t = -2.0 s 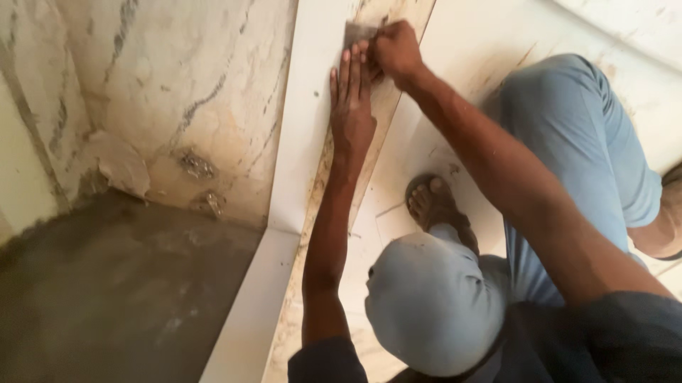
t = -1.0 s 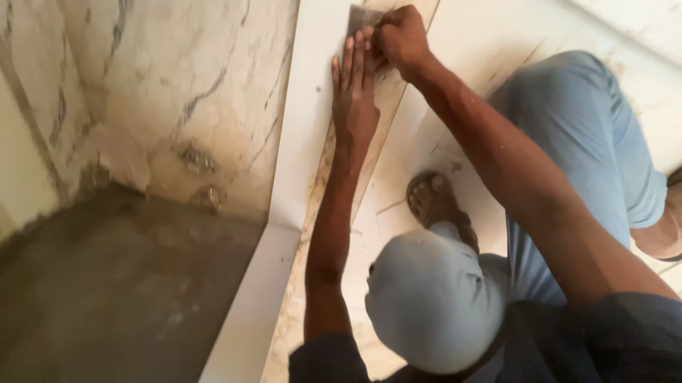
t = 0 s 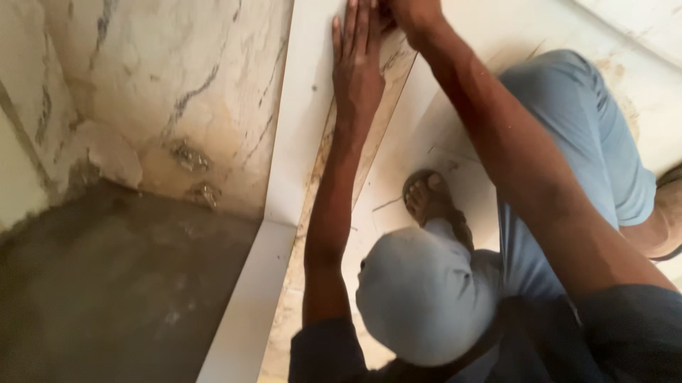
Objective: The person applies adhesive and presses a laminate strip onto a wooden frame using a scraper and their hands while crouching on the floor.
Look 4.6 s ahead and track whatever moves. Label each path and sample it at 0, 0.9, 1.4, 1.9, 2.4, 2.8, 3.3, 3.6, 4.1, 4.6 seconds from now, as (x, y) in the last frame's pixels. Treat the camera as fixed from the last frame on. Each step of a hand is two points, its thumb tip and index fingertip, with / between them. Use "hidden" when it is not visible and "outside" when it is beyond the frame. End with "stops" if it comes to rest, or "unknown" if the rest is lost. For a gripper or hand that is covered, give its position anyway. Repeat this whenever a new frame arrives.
flat slotted metal scraper blade: hidden hidden (481, 45) (535, 71) (481, 98) (391, 119) (390, 85) (391, 74) (393, 95) (390, 77)
left hand: (356, 76)/(370, 28) (361, 63)/(372, 13) (389, 87)/(365, 55) (388, 117)/(378, 90) (397, 134)/(382, 108) (389, 154)/(392, 120) (380, 133)/(387, 96) (384, 131)/(388, 93) (389, 115)/(390, 75) (380, 119)/(389, 83)
right hand: (380, 20)/(375, 34) (380, 10)/(376, 23) outside/(519, 12) (562, 36)/(560, 64) (514, 51)/(506, 71) (402, 118)/(394, 123) (403, 95)/(395, 103) (403, 85)/(396, 95) (409, 76)/(408, 86) (404, 76)/(399, 85)

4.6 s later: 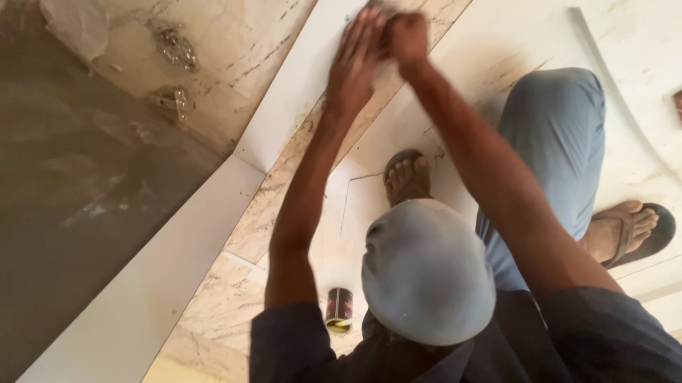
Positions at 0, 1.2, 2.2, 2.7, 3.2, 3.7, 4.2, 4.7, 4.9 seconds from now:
flat slotted metal scraper blade: (382, 15) outside outside outside (453, 8) (473, 31) (453, 73) (417, 85) (349, 121)
left hand: (356, 59)/(380, 19) (389, 14)/outside outside outside outside (353, 113)/(340, 82) (355, 117)/(350, 94) (319, 148)/(306, 129) (348, 163)/(312, 147)
right hand: (396, 21)/(387, 30) outside outside outside outside (507, 1)/(496, 11) (437, 43)/(432, 66) (396, 69)/(399, 74) (354, 112)/(352, 114)

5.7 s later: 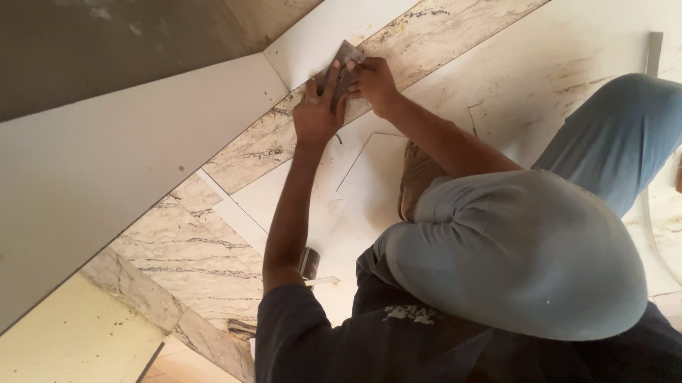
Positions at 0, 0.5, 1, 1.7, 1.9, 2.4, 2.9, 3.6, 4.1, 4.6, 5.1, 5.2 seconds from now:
flat slotted metal scraper blade: (340, 72) (342, 83) (342, 69) (347, 76) (360, 58) (363, 57) (378, 43) (388, 38) (394, 33) (422, 22) (502, 46) (503, 39)
left hand: (345, 95)/(336, 63) (352, 96)/(347, 64) (355, 96)/(345, 65) (367, 78)/(360, 48) (369, 82)/(361, 51) (374, 72)/(367, 40) (385, 67)/(382, 33) (400, 57)/(396, 21) (406, 51)/(402, 16) (426, 39)/(428, 4) (452, 17)/outside (464, 27)/(468, 14)
right hand: (350, 61)/(345, 71) (351, 63)/(352, 76) (353, 61)/(356, 79) (366, 54)/(366, 61) (368, 57)/(365, 64) (387, 46)/(379, 53) (391, 38)/(385, 43) (409, 27)/(403, 40) (413, 26)/(407, 30) (428, 17)/(419, 28) (447, 12)/(438, 21) (446, 13)/(437, 22)

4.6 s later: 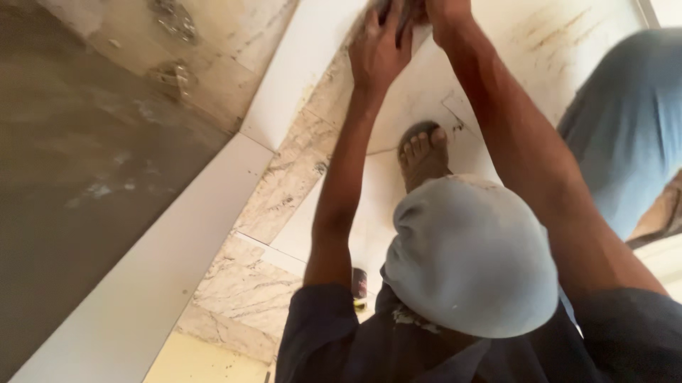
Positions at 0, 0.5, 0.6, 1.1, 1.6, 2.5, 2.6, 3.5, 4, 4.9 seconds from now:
flat slotted metal scraper blade: (396, 13) (489, 4) outside (387, 8) hidden hidden hidden outside outside (491, 24)
left hand: (405, 30)/outside outside (441, 3)/outside (387, 55)/(395, 6) outside (318, 107)/(298, 79) (323, 113)/(303, 86) (340, 201)/(312, 194) (337, 231)/(317, 243) (123, 246)/(130, 264)
right hand: (402, 4)/(396, 18) outside/(413, 4) outside/(413, 5) (396, 14)/(394, 29) (448, 5)/(438, 20) (512, 18)/(503, 50) (516, 18)/(508, 50) outside outside/(438, 15) (478, 14)/(487, 40)

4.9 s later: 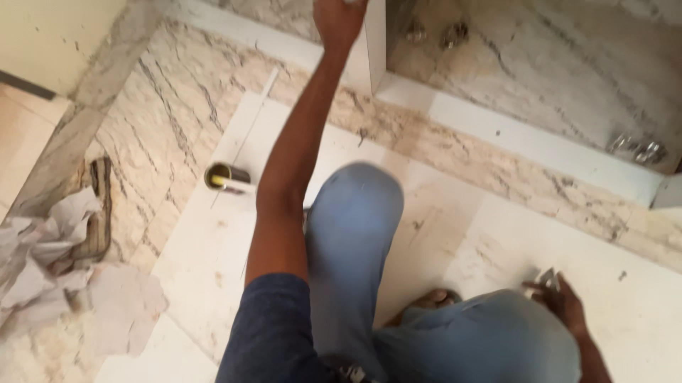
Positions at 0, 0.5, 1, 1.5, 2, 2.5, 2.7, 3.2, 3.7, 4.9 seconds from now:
flat slotted metal scraper blade: (548, 283) (510, 214) (524, 192) (493, 131) (479, 133) (449, 163) (439, 146) outside outside outside
left hand: outside (381, 19)/outside outside outside outside outside outside outside outside outside
right hand: (561, 274)/(528, 284) (495, 195)/(484, 196) (509, 154)/(504, 150) (474, 103)/(471, 92) (463, 110)/(464, 87) (451, 130)/(448, 118) (420, 144)/(425, 119) (372, 68)/(420, 3) (388, 54)/outside (377, 10)/outside

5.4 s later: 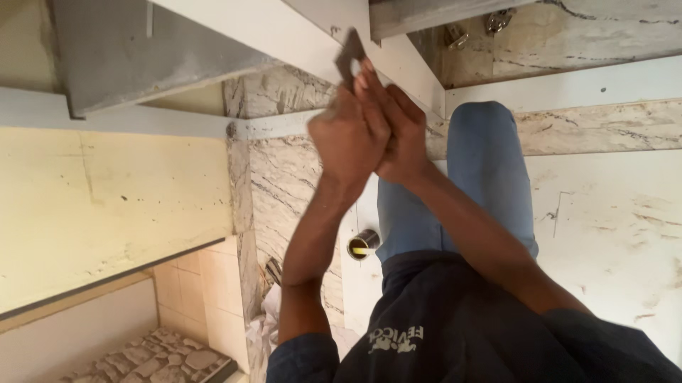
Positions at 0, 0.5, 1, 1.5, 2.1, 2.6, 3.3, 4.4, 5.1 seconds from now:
flat slotted metal scraper blade: (355, 68) (333, 38) (338, 41) (352, 30) (323, 19) (320, 13) hidden hidden (427, 68)
left hand: (357, 79)/(363, 100) (355, 68)/(359, 86) (355, 60)/(359, 71) (349, 51)/(349, 58) (340, 17)/(345, 32) (325, 2)/(318, 26) (320, 18)/(315, 46) (301, 4)/(296, 17) (255, 34)/(269, 4)
right hand: (353, 114)/(355, 72) (343, 110)/(358, 58) (338, 99)/(354, 43) (342, 92)/(354, 35) (336, 84)/(351, 8) (325, 79)/outside (313, 73)/(318, 21) (326, 45)/(329, 36) (426, 114)/(429, 29)

